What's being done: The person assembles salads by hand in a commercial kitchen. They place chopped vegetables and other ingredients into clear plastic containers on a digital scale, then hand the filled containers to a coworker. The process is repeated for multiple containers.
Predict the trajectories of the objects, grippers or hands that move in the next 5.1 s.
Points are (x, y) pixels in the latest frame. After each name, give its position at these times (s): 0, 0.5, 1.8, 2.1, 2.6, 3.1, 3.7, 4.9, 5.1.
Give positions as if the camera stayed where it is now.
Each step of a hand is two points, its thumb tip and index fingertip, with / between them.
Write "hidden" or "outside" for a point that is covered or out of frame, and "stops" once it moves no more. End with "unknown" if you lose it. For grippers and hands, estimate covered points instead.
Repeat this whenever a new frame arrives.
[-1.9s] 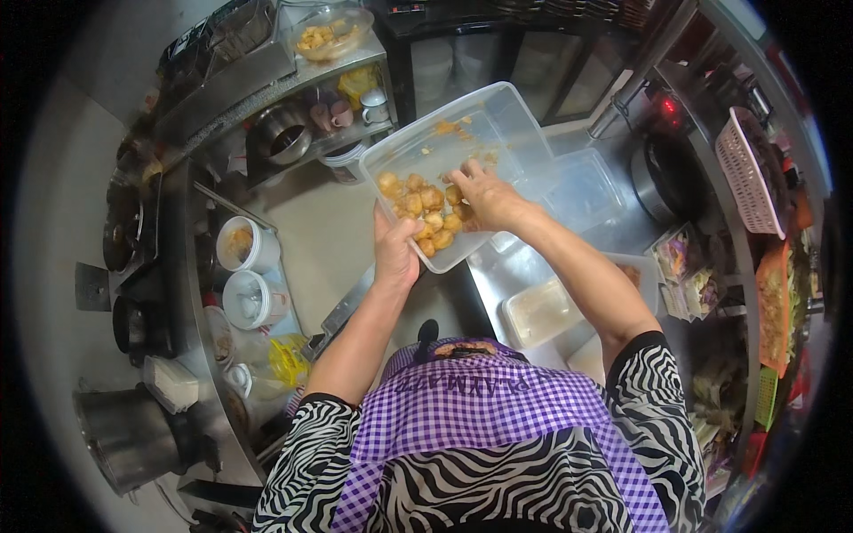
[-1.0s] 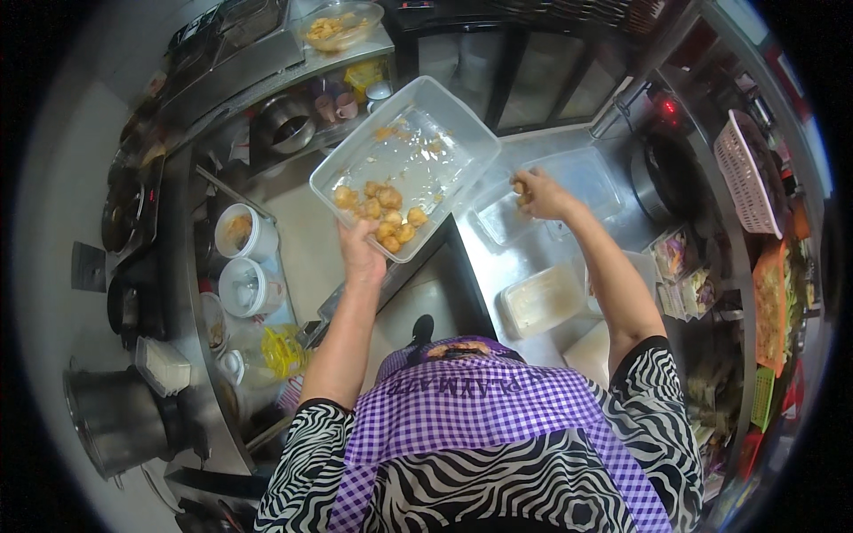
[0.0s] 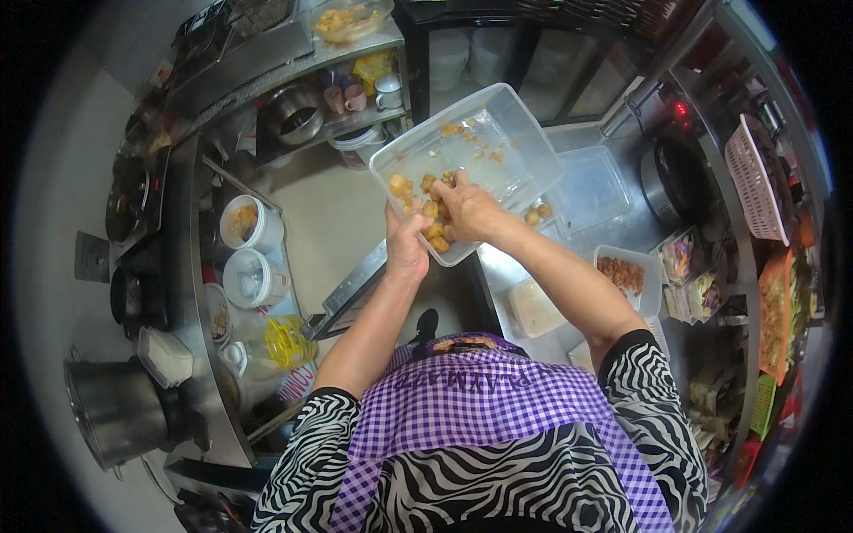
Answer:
large clear plastic tub: (467, 171) (432, 159) (469, 164) (440, 164) (462, 161) (478, 167) (455, 149) outside outside
handful of fried balls: (437, 195) (529, 182) (539, 205) hidden hidden hidden hidden hidden hidden
handful of fried balls: hidden (412, 222) (425, 216) (528, 182) (538, 205) hidden hidden hidden hidden
left hand: (426, 221)/(408, 184) (396, 211)/(382, 187) (413, 212)/(399, 190) (400, 213)/(383, 197) (420, 215)/(399, 194) (425, 223)/(408, 191) (395, 200)/(388, 183) outside outside
right hand: (449, 232)/(438, 196) (530, 199)/(528, 168) (431, 229)/(421, 204) (522, 203)/(521, 171) (442, 223)/(438, 206) (418, 192)/(414, 178) (542, 201)/(555, 180) outside outside

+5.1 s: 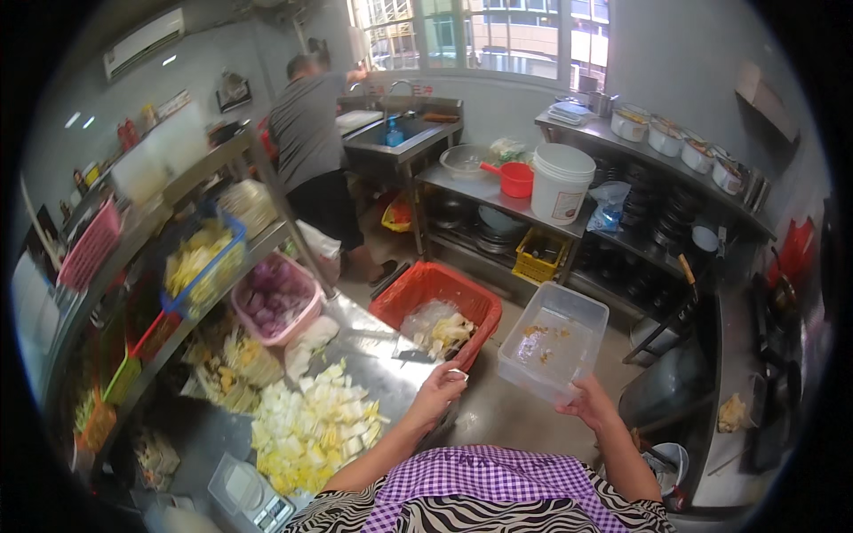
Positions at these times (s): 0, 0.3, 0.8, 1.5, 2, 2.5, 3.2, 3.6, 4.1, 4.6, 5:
large clear plastic tub: (553, 342) (553, 288) (484, 181) (468, 159) (475, 172) hidden hidden hidden hidden hidden hidden
left hand: (462, 384)/(457, 365) (490, 334)/(485, 324) (439, 302)/(431, 300) (455, 316)/(444, 322) (470, 430)/(457, 437) outside outside outside outside outside outside
right hand: (575, 382)/(574, 366) (577, 326)/(572, 314) (507, 207)/(500, 210) (461, 166)/(467, 179) (411, 231)/(403, 240) (309, 390)/(300, 395) outside outside outside outside outside

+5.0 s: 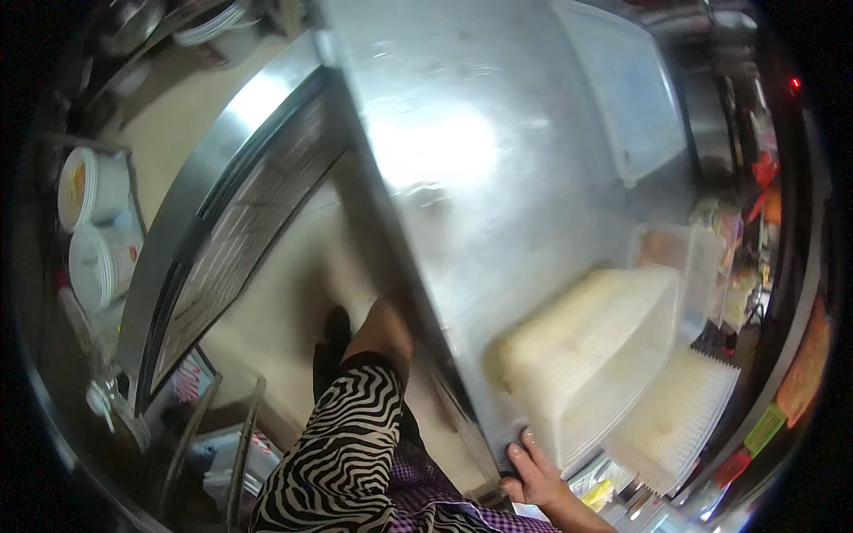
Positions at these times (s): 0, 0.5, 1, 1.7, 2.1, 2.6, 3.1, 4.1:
steel refrigerator door: (233, 233) (233, 233) (261, 250) hidden hidden hidden hidden hidden
handful of chopped cabbage: hidden hidden hidden hidden hidden (603, 480) (604, 472) (644, 469)
left hand: (450, 235)/(443, 212) (365, 274)/(369, 250) (216, 341)/(174, 274) (547, 470)/(530, 455) (611, 434)/(620, 394) (612, 433)/(621, 394) (579, 450)/(588, 430) (621, 436)/(623, 414)
right hand: (496, 484)/(510, 450) (487, 465)/(501, 433) (493, 470)/(513, 446) (597, 501)/(599, 491) (564, 505)/(562, 495) (580, 489)/(604, 477) (590, 472)/(604, 464) (649, 463)/(660, 447)

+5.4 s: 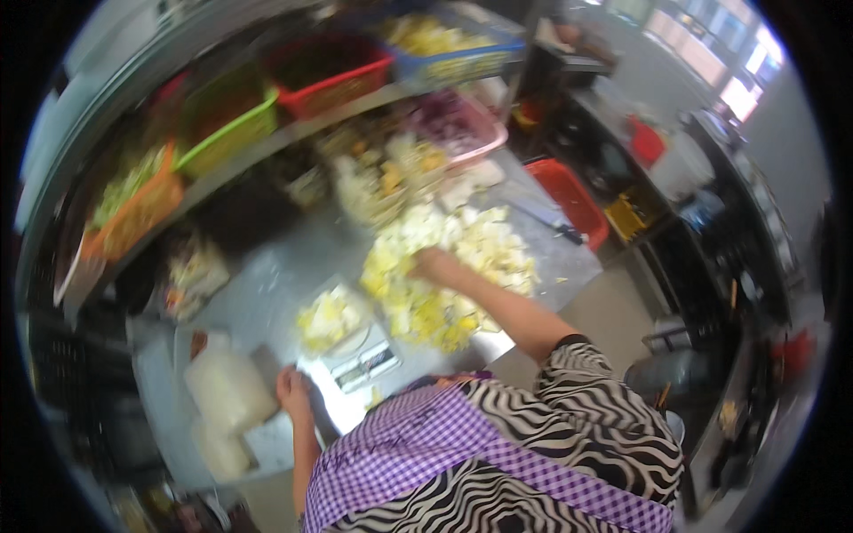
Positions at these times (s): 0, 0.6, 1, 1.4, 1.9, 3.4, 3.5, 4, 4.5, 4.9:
handful of green leaves: hidden hidden hidden hidden hidden (327, 71) (342, 67) (284, 159) (330, 307) (330, 307)
left hand: (295, 370)/(293, 364) (302, 361)/(302, 355) (304, 361)/(305, 356) (303, 357)/(303, 352) (388, 405)/(389, 393) (299, 372)/(296, 363) (300, 373)/(297, 364) (300, 351)/(288, 339) (317, 335)/(304, 318) (311, 346)/(301, 335)
right hand: (410, 276)/(421, 267) (349, 266)/(357, 259) (399, 385)/(385, 379) (439, 345)/(437, 339) (346, 314)/(329, 307) (340, 91)/(348, 81) (350, 78)/(355, 73) (321, 151)/(315, 139) (353, 274)/(342, 273) (268, 61)/(268, 49)

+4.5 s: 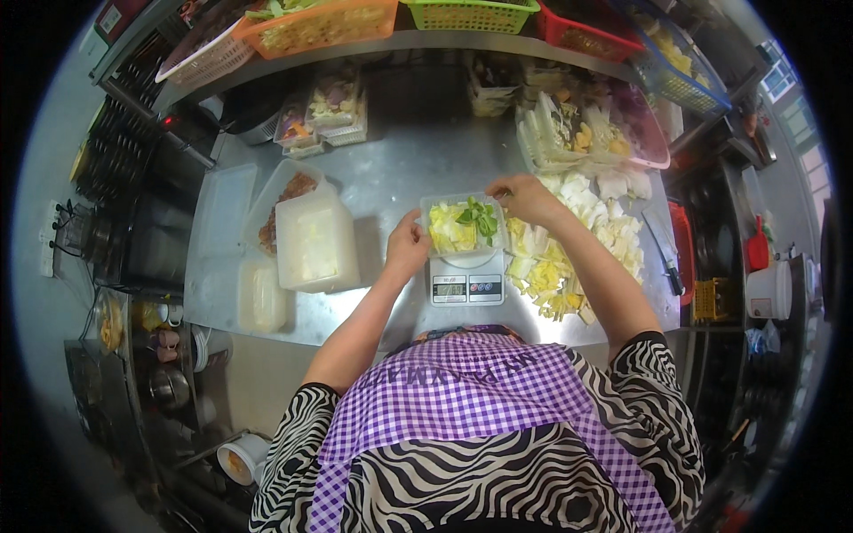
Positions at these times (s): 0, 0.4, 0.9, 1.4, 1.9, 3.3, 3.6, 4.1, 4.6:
handful of carrot slices: hidden hidden outside outside (468, 238) stops
handful of cauliflower pieces: hidden hidden hidden hidden hidden outside outside (473, 187) (455, 219)
left hand: (426, 237)/(419, 216) (411, 245)/(404, 230) (402, 252)/(401, 241) (351, 243)/(338, 229) (373, 187)/(373, 173) outside outside (462, 196)/(466, 181) (426, 231)/(433, 196)
right hand: (504, 199)/(491, 192) outside outside outside (467, 225)/(461, 202) (506, 207)/(498, 198) (516, 230)/(508, 221) (498, 180)/(494, 159) (497, 233)/(489, 201)

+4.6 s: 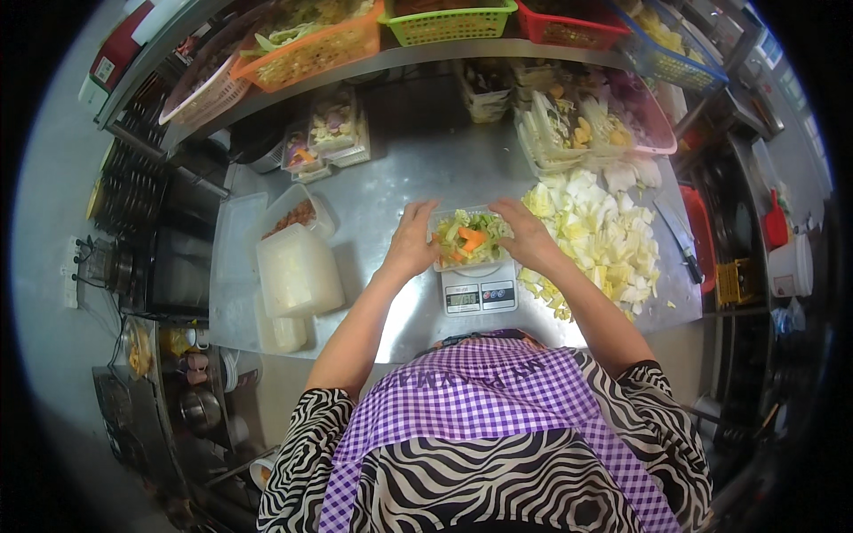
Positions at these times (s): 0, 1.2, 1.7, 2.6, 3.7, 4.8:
handful of sliced mushrooms: hidden hidden hidden hidden (469, 228) (452, 234)
left hand: (435, 243)/(438, 208) (434, 233)/(428, 216) (472, 251)/(463, 222) (214, 74)/(199, 84) (461, 213)/(466, 200) (428, 232)/(424, 220)
right hand: (504, 239)/(493, 209) (478, 230)/(481, 216) (485, 250)/(484, 248) (512, 260)/(511, 256) (517, 245)/(517, 222) (479, 247)/(478, 233)

